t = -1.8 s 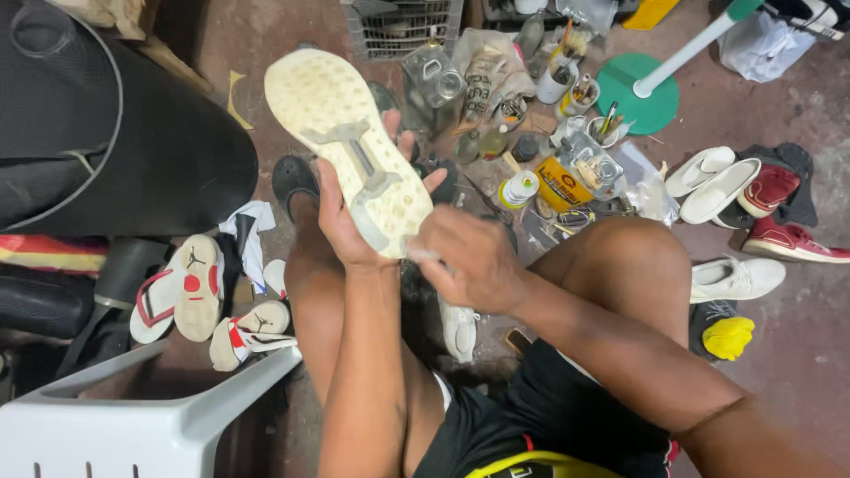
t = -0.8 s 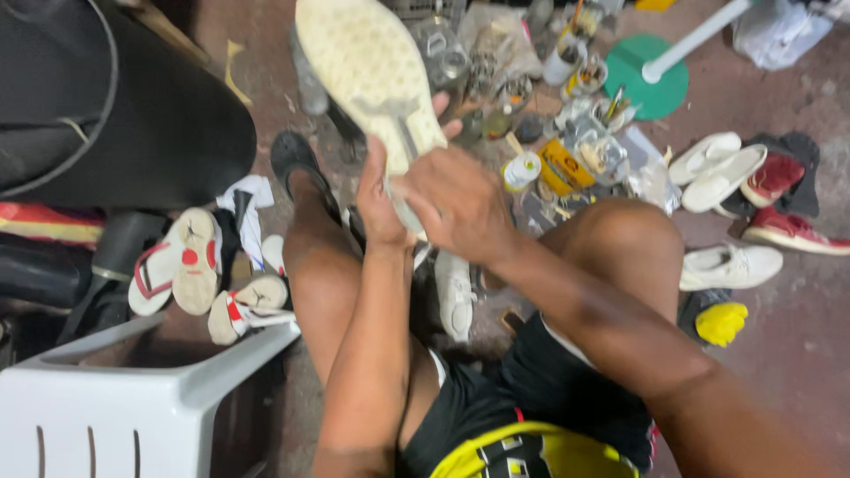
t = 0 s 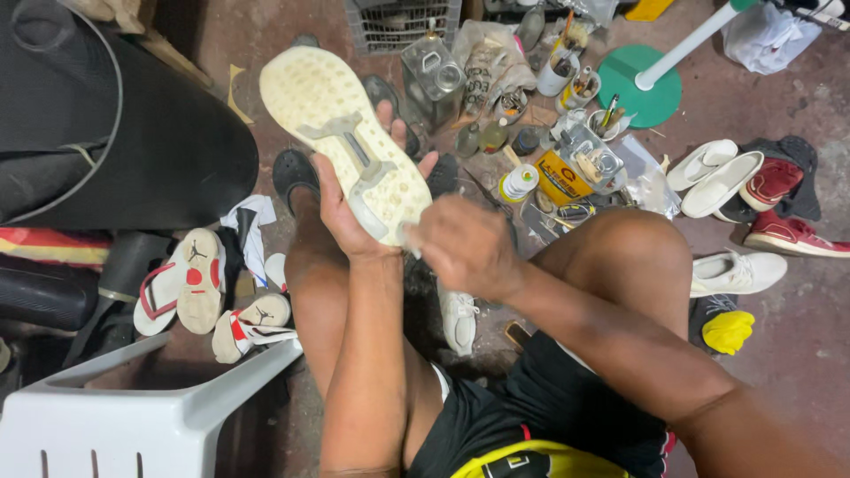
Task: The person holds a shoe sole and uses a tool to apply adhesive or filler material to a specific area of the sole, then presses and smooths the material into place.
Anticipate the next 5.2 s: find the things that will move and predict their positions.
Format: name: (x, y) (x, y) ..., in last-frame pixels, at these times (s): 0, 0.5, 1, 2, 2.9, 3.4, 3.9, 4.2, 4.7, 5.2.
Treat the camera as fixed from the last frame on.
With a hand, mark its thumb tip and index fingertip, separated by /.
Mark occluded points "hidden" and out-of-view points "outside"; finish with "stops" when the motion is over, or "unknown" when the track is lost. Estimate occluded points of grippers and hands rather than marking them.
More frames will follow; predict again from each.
cream foam shoe sole: (345, 143) (349, 124) (352, 122) (396, 125) (443, 136) (424, 146) (411, 150) (423, 156) (408, 155) (366, 145)
grey plastic shank piece: (356, 151) (375, 153) (380, 153) (418, 152) (438, 248) (425, 188) (430, 183) (437, 196) (424, 190) (388, 175)
folded grey sandpaper piece: (410, 239) (439, 187) (441, 181) (406, 209) (421, 162) (427, 170) (474, 146) (446, 169) (441, 169) (441, 204)
left hand: (310, 154)/(355, 102) (324, 161)/(370, 105) (335, 155)/(387, 100) (372, 160)/(427, 127) (404, 165)/(454, 158) (393, 168)/(442, 155) (369, 160)/(438, 144) (390, 165)/(441, 158) (372, 164)/(425, 154) (327, 159)/(386, 125)
right hand: (421, 231)/(415, 222) (433, 197)/(426, 184) (433, 179)/(432, 164) (411, 193)/(417, 187) (427, 160)/(429, 150) (434, 165)/(436, 155) (465, 158)/(463, 138) (444, 172)/(444, 157) (442, 182)/(440, 168) (444, 206)/(439, 192)

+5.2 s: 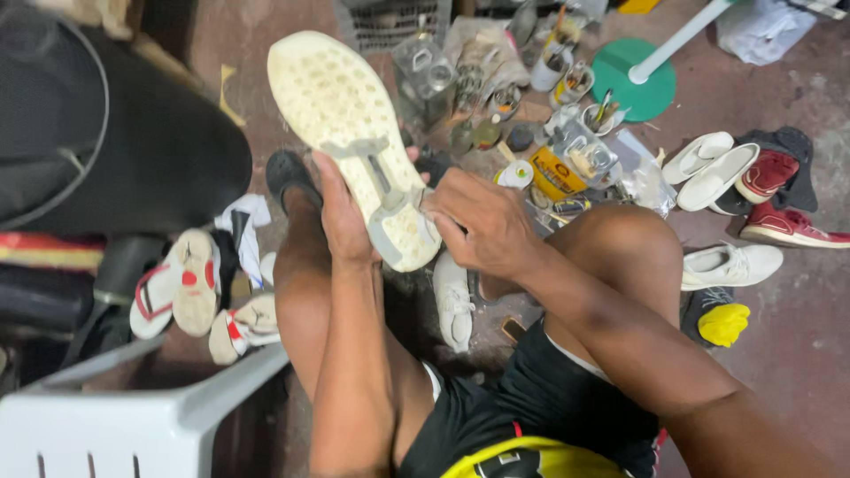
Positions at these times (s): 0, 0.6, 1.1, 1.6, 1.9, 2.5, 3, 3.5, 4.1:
cream foam shoe sole: (353, 146) (334, 140) (336, 143) (336, 142) (334, 142) (345, 150) (370, 163) (377, 179) (382, 181)
grey plastic shank piece: (377, 175) (363, 167) (371, 169) (374, 166) (374, 168) (378, 179) (396, 214) (404, 215) (407, 212)
folded grey sandpaper piece: (430, 203) (464, 188) (432, 192) (401, 230) (404, 227) (413, 198) (428, 195) (432, 163) (433, 172)
left hand: (314, 162)/(373, 125) (288, 164)/(352, 114) (303, 170)/(364, 125) (314, 170)/(367, 130) (310, 170)/(357, 127) (315, 171)/(372, 131) (327, 169)/(382, 130) (305, 167)/(370, 122) (300, 163)/(373, 116)
right hand: (433, 205)/(428, 191) (457, 192)/(456, 180) (417, 203)/(418, 194) (399, 225)/(402, 213) (398, 217)/(406, 211) (419, 200)/(410, 190) (412, 196)/(415, 181) (425, 164)/(431, 150) (420, 179)/(413, 157)

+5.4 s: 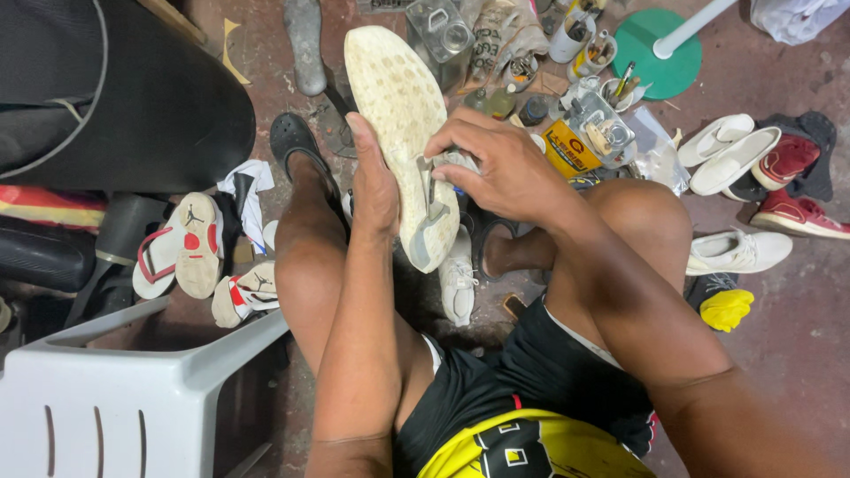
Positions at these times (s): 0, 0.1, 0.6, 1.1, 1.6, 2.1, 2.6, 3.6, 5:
cream foam shoe sole: (404, 146) (404, 149) (393, 146) (373, 141) (368, 138) (447, 157) (444, 129) (438, 105) (447, 120)
grey plastic shank piece: (426, 190) (428, 193) (432, 187) (426, 183) (426, 172) (451, 137) (440, 141) (449, 142) (458, 146)
folded grey sandpaper piece: (454, 163) (454, 165) (452, 168) (452, 163) (454, 153) (475, 119) (482, 113) (475, 124) (485, 134)
left hand: (348, 123)/(419, 99) (348, 121)/(417, 97) (320, 120)/(401, 91) (300, 130)/(369, 83) (308, 132)/(348, 86) (418, 166)/(394, 129) (429, 184)/(420, 171) (434, 183)/(408, 124) (448, 185)/(416, 126)
right hand: (437, 174)/(433, 152) (437, 176)/(435, 154) (432, 194)/(422, 167) (430, 186)/(435, 174) (432, 175)/(442, 170) (452, 138)/(451, 121) (460, 121)/(462, 110) (467, 143)/(462, 120) (473, 132)/(466, 111)

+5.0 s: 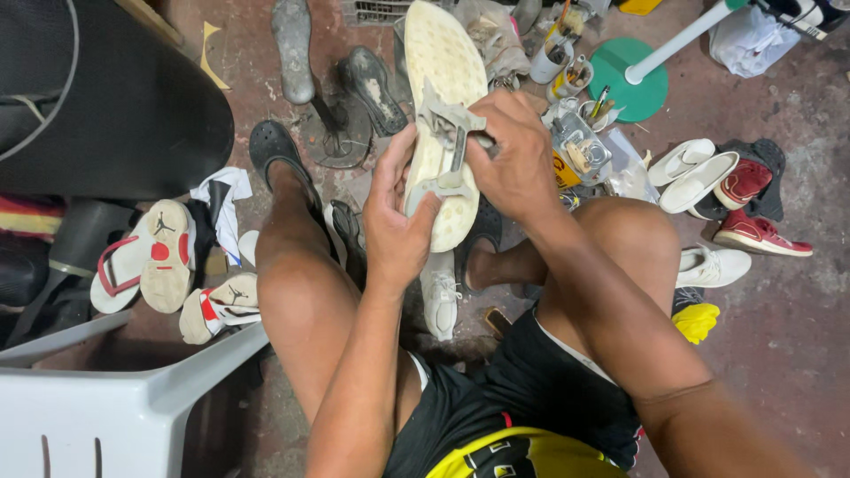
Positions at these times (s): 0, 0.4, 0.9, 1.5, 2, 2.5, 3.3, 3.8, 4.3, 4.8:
cream foam shoe sole: (442, 122) (413, 122) (406, 131) (376, 127) (371, 134) (375, 121) (370, 108) (385, 104) (385, 107) (395, 107)
grey plastic shank piece: (453, 149) (427, 140) (422, 137) (399, 130) (393, 130) (401, 131) (375, 128) (350, 144) (333, 146) (330, 130)
folded grey sandpaper piece: (481, 138) (447, 170) (439, 170) (427, 180) (421, 190) (431, 204) (418, 207) (432, 168) (427, 168) (419, 189)
left hand: (441, 188)/(410, 127) (420, 184)/(389, 125) (389, 162)/(373, 116) (350, 154)/(340, 111) (340, 151)/(335, 111) (413, 174)/(345, 101) (398, 171)/(335, 109) (367, 158)/(362, 119) (344, 156)/(374, 168) (337, 150)/(365, 153)
right hand: (468, 135)/(462, 114) (442, 182)/(435, 159) (421, 188)/(423, 166) (409, 200)/(413, 185) (407, 207)/(401, 188) (409, 213)/(413, 195) (409, 222)/(401, 207) (426, 171)/(425, 156) (415, 169)/(414, 152) (399, 188)/(395, 176)

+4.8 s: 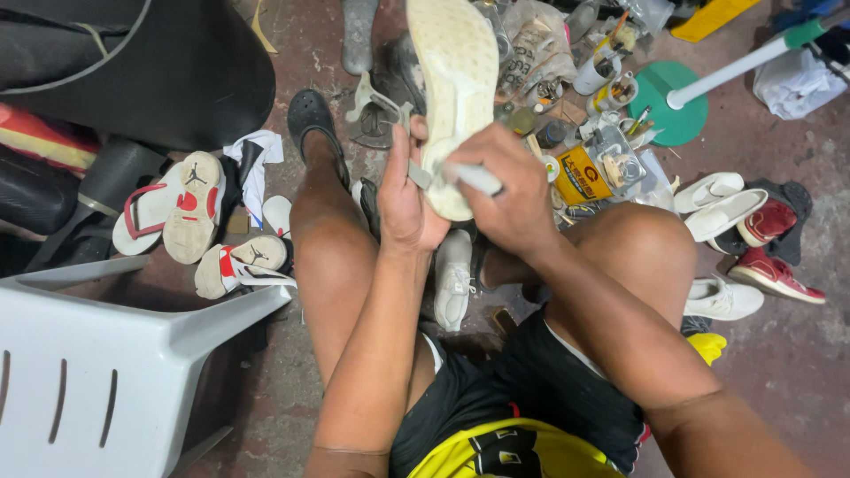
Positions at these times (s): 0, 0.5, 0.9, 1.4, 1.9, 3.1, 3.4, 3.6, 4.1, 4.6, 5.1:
cream foam shoe sole: (457, 96) (460, 88) (440, 101) (438, 94) (497, 105) (490, 124) (486, 125) (494, 120) (488, 117) (505, 127) (473, 136)
grey plastic shank piece: (389, 109) (399, 109) (385, 132) (382, 116) (452, 127) (498, 224) (495, 235) (496, 225) (469, 183) (501, 214) (461, 240)
folded grey sandpaper piece: (471, 178) (462, 182) (521, 145) (490, 159) (503, 156) (492, 166) (486, 184) (492, 167) (491, 185) (511, 153) (465, 183)
left hand: (392, 131)/(419, 137) (399, 136)/(442, 124) (375, 142)/(414, 129) (385, 138)/(426, 123) (477, 182)/(487, 162) (486, 188)/(494, 167) (484, 199)/(492, 155) (484, 205)/(494, 154) (483, 202)/(486, 150) (486, 186)/(487, 170) (423, 154)/(459, 151)
right hand: (450, 174)/(450, 162) (441, 178)/(441, 160) (501, 140)/(500, 124) (474, 162)/(475, 153) (474, 154)/(471, 153) (487, 166)/(488, 144) (486, 185)/(479, 170) (486, 173)/(483, 157) (481, 189)/(477, 164) (500, 157)/(501, 138) (476, 187)/(457, 168)

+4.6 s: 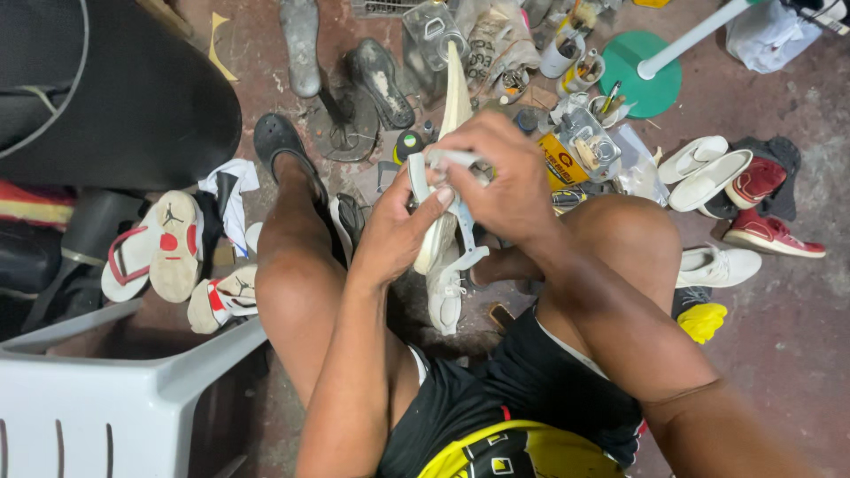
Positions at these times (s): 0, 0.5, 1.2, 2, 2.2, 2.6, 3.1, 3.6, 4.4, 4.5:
cream foam shoe sole: (452, 133) (424, 144) (410, 138) (393, 129) (386, 130) (396, 127) (376, 122) (333, 123) (373, 129) (398, 116)
grey plastic shank piece: (462, 219) (430, 249) (418, 236) (412, 231) (409, 260) (409, 231) (391, 214) (373, 194) (389, 217) (402, 202)
folded grey sandpaper piece: (456, 161) (415, 197) (432, 209) (438, 184) (390, 211) (423, 205) (409, 244) (402, 238) (401, 190) (416, 184)
left hand: (441, 194)/(443, 177) (376, 171)/(415, 160) (373, 168)/(393, 143) (344, 168)/(381, 168) (341, 166)/(380, 162) (350, 165)/(386, 164) (328, 160)/(363, 148) (291, 166)/(318, 139) (346, 172)/(364, 145) (399, 192)/(381, 139)
right hand: (446, 166)/(441, 147) (428, 198)/(402, 184) (417, 208)/(412, 194) (422, 195)/(420, 182) (406, 228)/(392, 206) (431, 207)/(414, 196) (424, 245)/(403, 234) (412, 238)/(396, 230) (395, 217)/(398, 174) (406, 198)/(413, 179)

